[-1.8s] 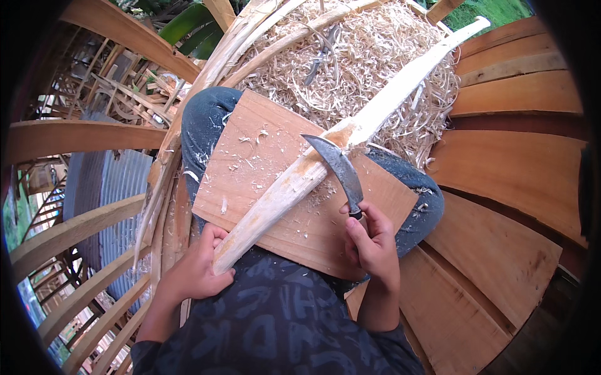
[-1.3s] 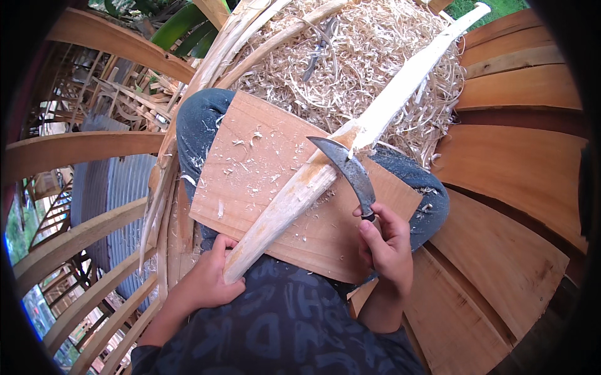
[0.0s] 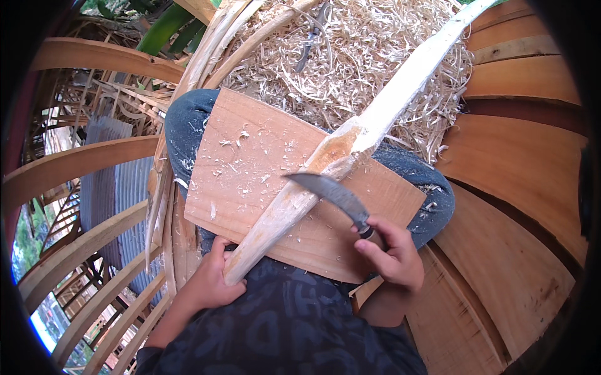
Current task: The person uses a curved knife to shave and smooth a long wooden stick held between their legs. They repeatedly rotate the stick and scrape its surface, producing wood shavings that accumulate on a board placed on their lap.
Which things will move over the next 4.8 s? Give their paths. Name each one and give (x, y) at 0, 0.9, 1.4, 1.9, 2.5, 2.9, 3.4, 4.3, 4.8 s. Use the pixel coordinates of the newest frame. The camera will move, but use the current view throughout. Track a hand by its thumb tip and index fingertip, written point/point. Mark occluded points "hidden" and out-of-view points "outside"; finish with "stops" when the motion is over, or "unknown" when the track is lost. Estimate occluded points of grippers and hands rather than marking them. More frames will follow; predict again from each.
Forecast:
long pale wooden stick with a knot: (349, 142) (345, 145) (345, 153) (351, 157) (350, 158) (351, 149) (343, 151) (347, 153) (353, 154)
curved steel knife: (345, 202) (345, 185) (317, 216) (347, 199) (337, 201) (371, 188) (336, 188) (305, 211) (311, 199)
left hand: (242, 282)/(237, 242) (251, 269)/(225, 247) (246, 271)/(231, 253) (247, 273)/(231, 252) (245, 272)/(228, 252) (248, 270)/(233, 249) stops
right hand: (378, 228)/(376, 214) (348, 229)/(354, 219) (323, 234)/(351, 240) (356, 205)/(386, 220) (334, 215)/(370, 229) (374, 193)/(401, 214) (332, 206)/(369, 223) (317, 219)/(352, 230) (317, 214)/(352, 230)

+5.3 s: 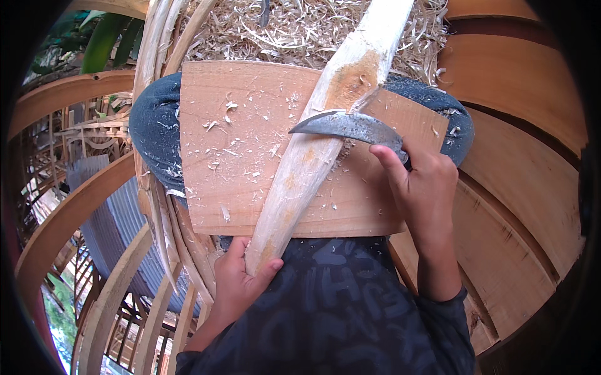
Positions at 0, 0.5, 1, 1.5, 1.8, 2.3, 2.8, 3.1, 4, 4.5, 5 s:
long pale wooden stick with a knot: (351, 89) (340, 74) (330, 92) (333, 88) (330, 89) (334, 83) (330, 84) (331, 88) (336, 88) (336, 87) (341, 94)
curved steel knife: (362, 128) (373, 121) (318, 195) (350, 147) (308, 192) (350, 141) (339, 140) (326, 165) (421, 113) (419, 132) (328, 164)
left hand: (279, 260)/(257, 245) (271, 260)/(250, 247) (275, 260)/(254, 248) (276, 258)/(257, 243) (275, 258)/(256, 245) (274, 259)/(256, 245) (274, 259)/(255, 246) (275, 258)/(256, 245) (280, 258)/(259, 241) (286, 269)/(273, 250) (279, 274)/(255, 247)
right hand: (363, 157)/(396, 164) (403, 178)/(393, 159) (370, 213)/(360, 192) (361, 202)/(366, 172) (347, 227)/(344, 200) (366, 204)/(361, 179) (354, 203)/(347, 187) (339, 225)/(337, 213) (414, 161)/(402, 159) (380, 195)/(377, 170) (348, 189)/(364, 194)

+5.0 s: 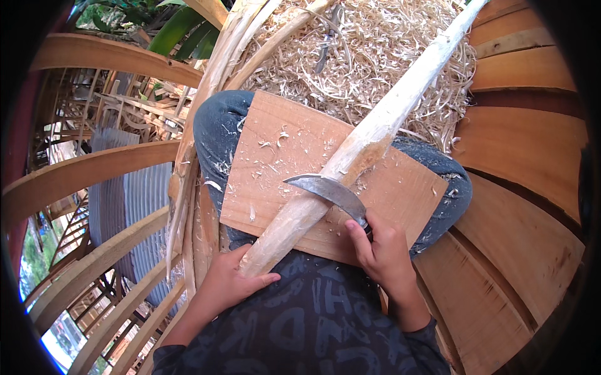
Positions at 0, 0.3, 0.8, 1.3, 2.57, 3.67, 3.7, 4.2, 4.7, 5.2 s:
long pale wooden stick with a knot: (365, 145) (364, 149) (359, 158) (365, 152) (368, 142) (360, 146) (360, 148) (364, 144) (349, 143) (341, 134)
curved steel knife: (343, 197) (329, 210) (394, 168) (346, 199) (391, 174) (430, 150) (435, 153) (379, 173) (357, 184) (420, 154)
left hand: (278, 279)/(263, 253) (279, 280)/(264, 254) (277, 279)/(265, 254) (277, 277)/(268, 252) (281, 272)/(270, 261) (277, 269)/(268, 263) (276, 269)/(268, 263) (280, 265)/(271, 262) (274, 261)/(269, 260) (271, 260)/(272, 257)
right hand: (354, 220)/(366, 228) (343, 225)/(365, 234) (397, 186)/(413, 202) (359, 202)/(387, 214) (386, 184)/(413, 204) (430, 171)/(431, 192) (431, 172)/(431, 192) (378, 186)/(403, 198) (370, 193)/(393, 205) (426, 167)/(434, 186)

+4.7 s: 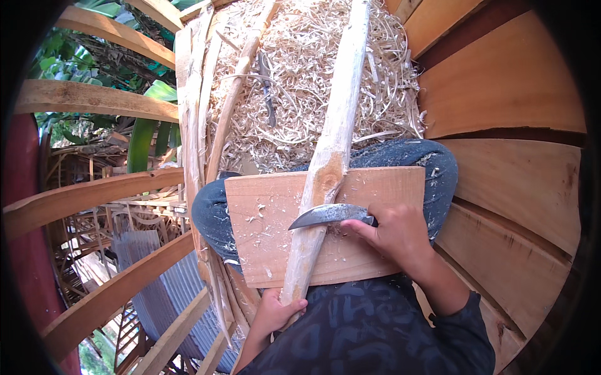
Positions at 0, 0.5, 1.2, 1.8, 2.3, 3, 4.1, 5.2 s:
long pale wooden stick with a knot: (327, 174) (316, 172) (321, 163) (327, 168) (336, 169) (335, 164) (337, 162) (342, 165)
curved steel knife: (341, 214) (384, 159) (372, 146) (347, 210) (338, 221) (405, 131) (351, 201) (350, 197)
left hand: (306, 299)/(303, 300) (302, 300)/(304, 297) (314, 292)/(315, 289) (318, 308)/(314, 304) (317, 306)/(311, 296) (315, 303)/(310, 288) stops
right hand: (353, 218)/(382, 213) (393, 170)/(413, 178) (375, 163)/(386, 168) (352, 226)/(370, 228) (344, 228)/(374, 226) (405, 154)/(423, 166) (351, 214)/(385, 207) (357, 202)/(388, 202)

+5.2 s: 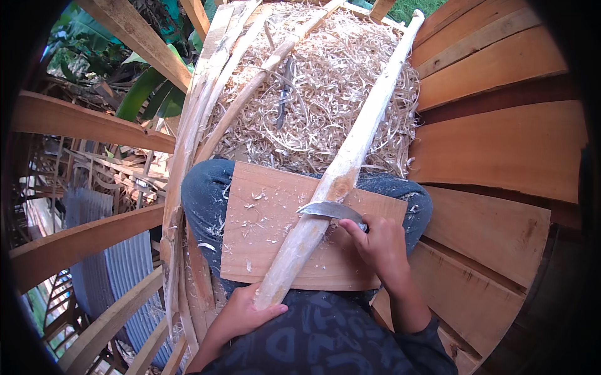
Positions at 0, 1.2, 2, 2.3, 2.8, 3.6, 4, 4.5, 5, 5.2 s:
long pale wooden stick with a knot: (339, 182) (296, 193) (319, 191) (324, 194) (328, 195) (328, 188) (331, 191) (333, 193) (324, 187) (323, 195)
curved steel knife: (340, 212) (373, 186) (344, 224) (357, 208) (367, 217) (313, 256) (329, 243) (392, 201) (334, 229) (420, 166)
left hand: (286, 309)/(276, 289) (249, 315)/(242, 302) (258, 305)/(243, 295) (271, 309)/(256, 297) (275, 314)/(271, 295) (279, 311)/(276, 301) (283, 309)/(278, 298) (280, 308)/(276, 299) (274, 308)/(276, 299) (272, 308)/(274, 298)
right hand: (349, 217)/(371, 225) (371, 207)/(374, 216) (346, 236)/(350, 243) (355, 222)/(358, 233) (360, 232)/(366, 243) (318, 269)/(348, 268) (328, 254)/(360, 252) (387, 217)/(402, 233) (332, 237)/(366, 237) (406, 179)/(413, 202)

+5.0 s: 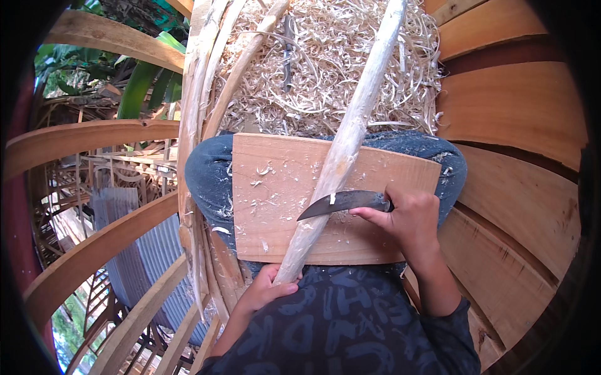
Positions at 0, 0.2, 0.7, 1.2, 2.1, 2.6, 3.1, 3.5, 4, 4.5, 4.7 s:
long pale wooden stick with a knot: (344, 151) (344, 159) (336, 151) (330, 149) (328, 146) (333, 139) (334, 143) (336, 148) (336, 153) (332, 156) (331, 154)
curved steel knife: (357, 200) (450, 123) (348, 202) (411, 166) (434, 125) (347, 185) (429, 156) (361, 183) (329, 230) (440, 175) (341, 220)
left hand: (296, 289)/(300, 277) (294, 288)/(298, 276) (290, 287)/(295, 276) (285, 287)/(293, 276) (283, 280)/(292, 268) (289, 281)/(293, 268) (290, 281)/(292, 270) stops
right hand: (354, 210)/(394, 207) (435, 139)/(444, 164) (346, 217)/(389, 211) (411, 180)/(423, 197) (426, 142)/(434, 168) (345, 204)/(383, 201) (427, 171)/(431, 185) (374, 190)/(394, 194) (351, 232)/(371, 229) (434, 194)/(437, 208) (352, 232)/(375, 231)

